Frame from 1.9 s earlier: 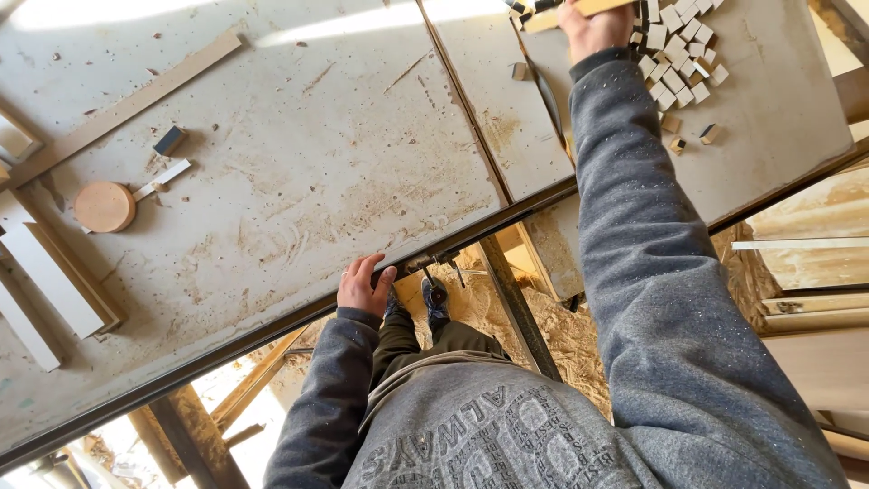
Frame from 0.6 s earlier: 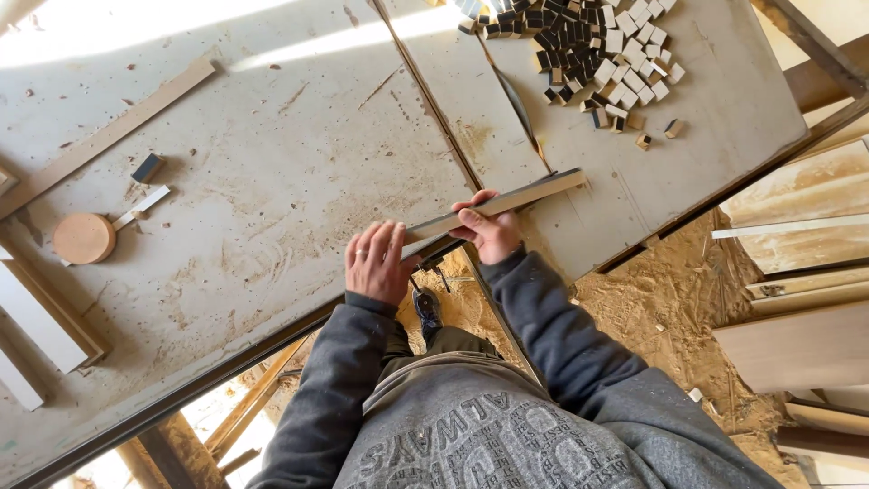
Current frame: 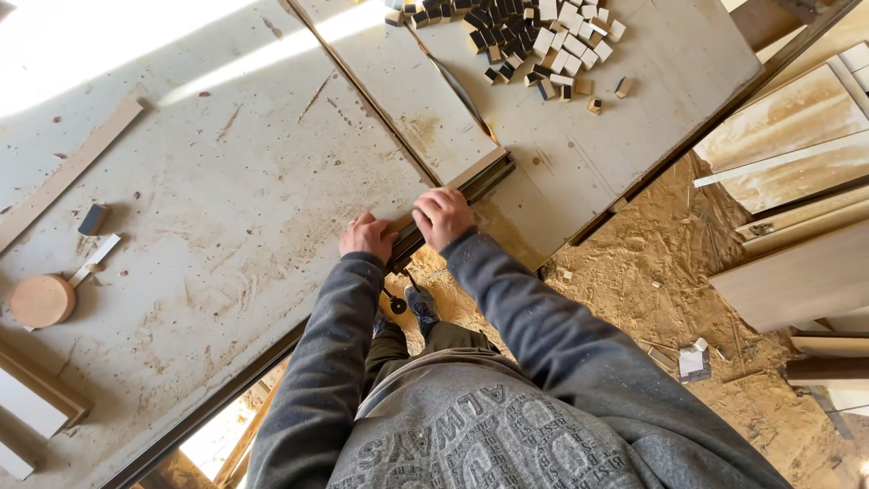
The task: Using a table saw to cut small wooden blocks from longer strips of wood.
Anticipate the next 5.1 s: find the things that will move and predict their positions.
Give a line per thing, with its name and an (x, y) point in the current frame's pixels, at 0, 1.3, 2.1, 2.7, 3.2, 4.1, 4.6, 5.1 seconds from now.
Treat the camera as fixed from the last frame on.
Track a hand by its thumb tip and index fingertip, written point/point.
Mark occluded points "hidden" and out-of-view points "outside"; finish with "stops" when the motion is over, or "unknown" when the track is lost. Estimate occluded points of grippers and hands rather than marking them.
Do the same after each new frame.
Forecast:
short wooden strip: (437, 198) (431, 171) (404, 150) (440, 191) (454, 189) (430, 162) (403, 149) (434, 180)
sliding saw table with metal fence: (190, 224) (163, 201) (146, 184) (182, 211) (188, 222) (155, 204) (137, 185) (170, 209)
left hand: (396, 235)/(392, 225) (399, 227)/(375, 207) (378, 204)/(356, 188) (415, 240)/(388, 222) (415, 252)/(407, 217) (388, 228)/(378, 197) (371, 207)/(359, 177) (401, 235)/(390, 204)
right hand: (416, 207)/(421, 205) (415, 171)/(417, 176) (391, 142)/(394, 148) (432, 184)/(434, 189) (439, 194)/(440, 197) (408, 168)/(410, 173) (389, 145)/(391, 151) (420, 176)/(423, 181)

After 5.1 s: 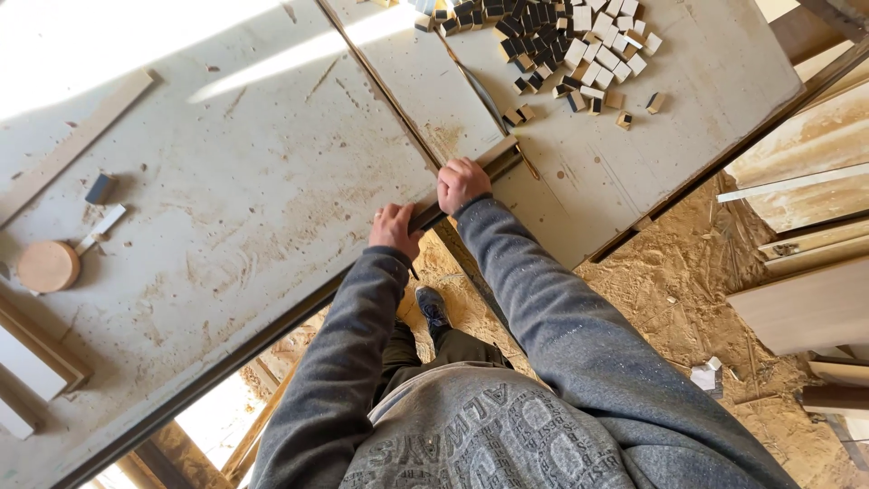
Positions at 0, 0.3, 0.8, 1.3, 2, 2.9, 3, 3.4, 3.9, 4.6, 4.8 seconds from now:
short wooden strip: (458, 182) (481, 201) (482, 193) (464, 170) (434, 139) (477, 186) (478, 187) (478, 179) (463, 161) (431, 132) (443, 143)
sliding saw table with metal fence: (200, 194) (217, 210) (215, 212) (190, 197) (165, 167) (204, 210) (205, 210) (205, 204) (185, 194) (160, 168) (174, 181)
left hand: (420, 234)/(412, 203) (435, 258)/(432, 225) (425, 256)/(436, 222) (409, 237)/(416, 204) (386, 205)/(391, 172) (416, 251)/(431, 217) (415, 250)/(432, 216) (411, 246)/(429, 211) (398, 231)/(414, 195) (373, 204)/(389, 168) (386, 212)/(399, 178)
right hand: (444, 177)/(447, 183) (466, 203)/(467, 209) (459, 201)/(460, 204) (438, 180)/(438, 185) (409, 142)/(412, 147) (447, 197)/(447, 202) (446, 198)/(447, 202) (445, 193)/(445, 197) (428, 175)/(428, 180) (400, 143)/(403, 149) (411, 154)/(413, 159)

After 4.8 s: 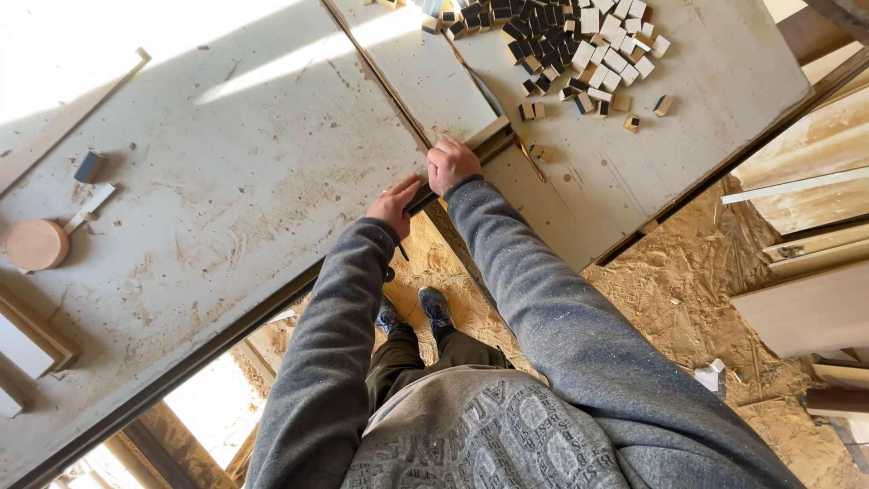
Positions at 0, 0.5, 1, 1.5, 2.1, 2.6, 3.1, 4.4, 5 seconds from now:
short wooden strip: (466, 148) (500, 194) (511, 207) (512, 211) (517, 239) (572, 129) (565, 81) (584, 62) (515, 199)
sliding saw table with metal fence: (196, 173) (242, 206) (257, 218) (257, 223) (252, 220) (249, 218) (246, 218) (240, 204) (240, 204)
left hand: (404, 213)/(419, 180) (451, 229)/(454, 212) (474, 225)/(464, 220) (477, 232)/(461, 227) (466, 272)/(465, 258) (434, 271)/(423, 250) (430, 271)/(418, 258) (430, 275)/(418, 261) (409, 264)/(392, 238)
right hand: (433, 157)/(436, 162) (473, 202)/(473, 206) (483, 212)/(479, 205) (485, 212)/(482, 205) (524, 232)/(524, 219) (575, 121)/(578, 118) (571, 77)/(569, 71) (589, 60)/(594, 49) (541, 186)/(552, 168)

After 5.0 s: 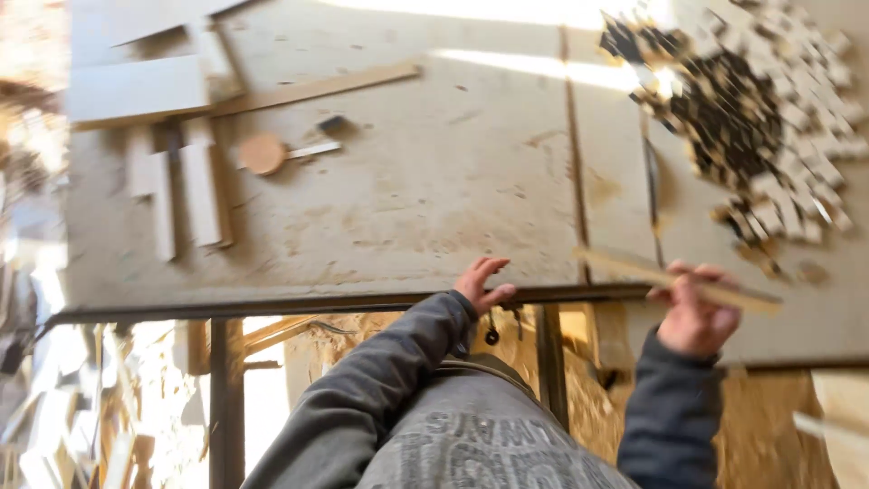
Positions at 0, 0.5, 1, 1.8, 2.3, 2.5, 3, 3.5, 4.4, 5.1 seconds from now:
short wooden strip: (676, 280) (438, 251) (209, 246) (76, 209) (136, 60) stops
left hand: (512, 290)/(506, 260) (390, 300)/(382, 277) (186, 299)/(175, 294) (60, 246)/(55, 250) (168, 338)/(170, 337) (158, 379)/(159, 378) (130, 371)/(108, 362) (279, 319)/(264, 298) (217, 426)/(192, 422) outside/(82, 488)
right hand: (687, 280)/(707, 270) (411, 262)/(415, 247) (353, 298)/(345, 301) (307, 310)/(302, 315) (284, 289)/(281, 282) (235, 290)/(227, 285) (261, 331)/(255, 330) (381, 345)/(377, 342) (302, 338)/(296, 334) (366, 291)/(363, 283)

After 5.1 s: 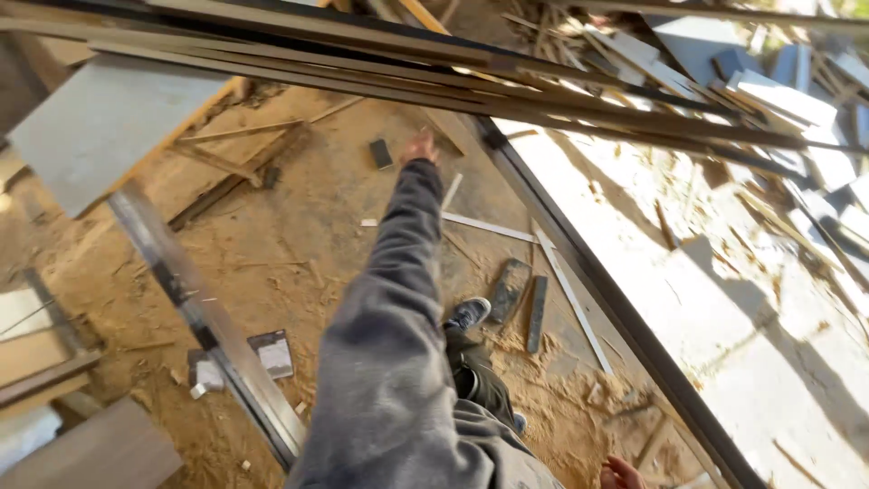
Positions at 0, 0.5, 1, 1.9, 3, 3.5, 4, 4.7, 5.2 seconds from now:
long wooden strip: (434, 98) (414, 140) (307, 235) (700, 430) (800, 471) (787, 469) (781, 465) (783, 468) (791, 475)
left hand: (431, 117)/(432, 127) (423, 138)/(422, 142) (283, 230)/(283, 223) (613, 246)/(617, 241) (789, 416)/(797, 419) (783, 413)/(779, 405) (772, 421)/(772, 411) (782, 434)/(786, 437) (788, 425)/(792, 433)
right hand: (602, 449)/(608, 440) (564, 435)/(570, 426) (468, 334)/(480, 314) outside outside outside outside outside outside

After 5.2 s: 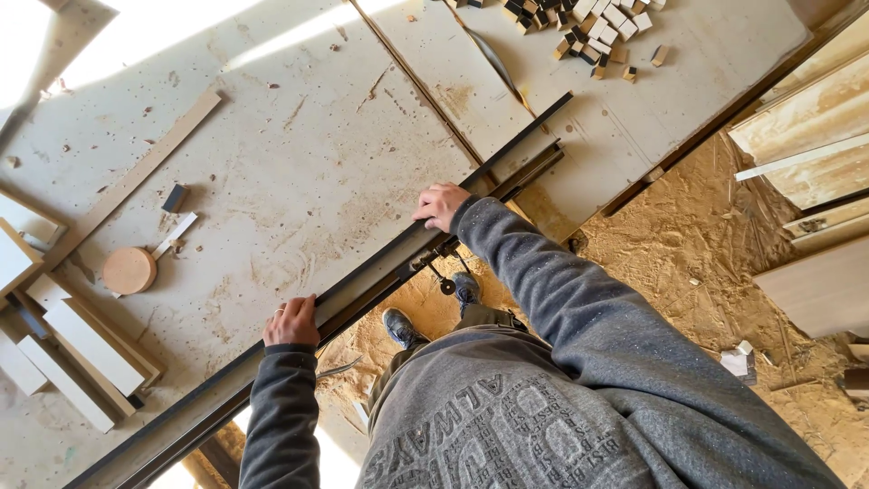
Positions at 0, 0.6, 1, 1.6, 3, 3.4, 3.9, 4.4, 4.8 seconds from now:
long wooden strip: (344, 284) (340, 286) (343, 296) (347, 300) (347, 303) (354, 302) (353, 313) (317, 300) (305, 296)
sliding saw table with metal fence: (265, 198) (265, 198) (265, 198) (265, 198) (265, 198) (265, 198) (262, 220) (221, 210) (205, 206)
left hand: (309, 308)/(313, 297) (310, 306)/(303, 306) (313, 314)/(304, 318) (305, 329)/(297, 332) (306, 327)/(297, 334) (306, 323)/(311, 323) (360, 300)/(358, 303) (306, 299)/(307, 308) (299, 289)/(299, 299)
right hand: (424, 228)/(415, 220) (416, 229)/(415, 225) (421, 230)/(427, 225) (437, 210)/(446, 209) (535, 158)/(536, 140) (443, 223)/(446, 220) (458, 224)/(460, 227) (414, 224)/(414, 224) (400, 215)/(400, 216)

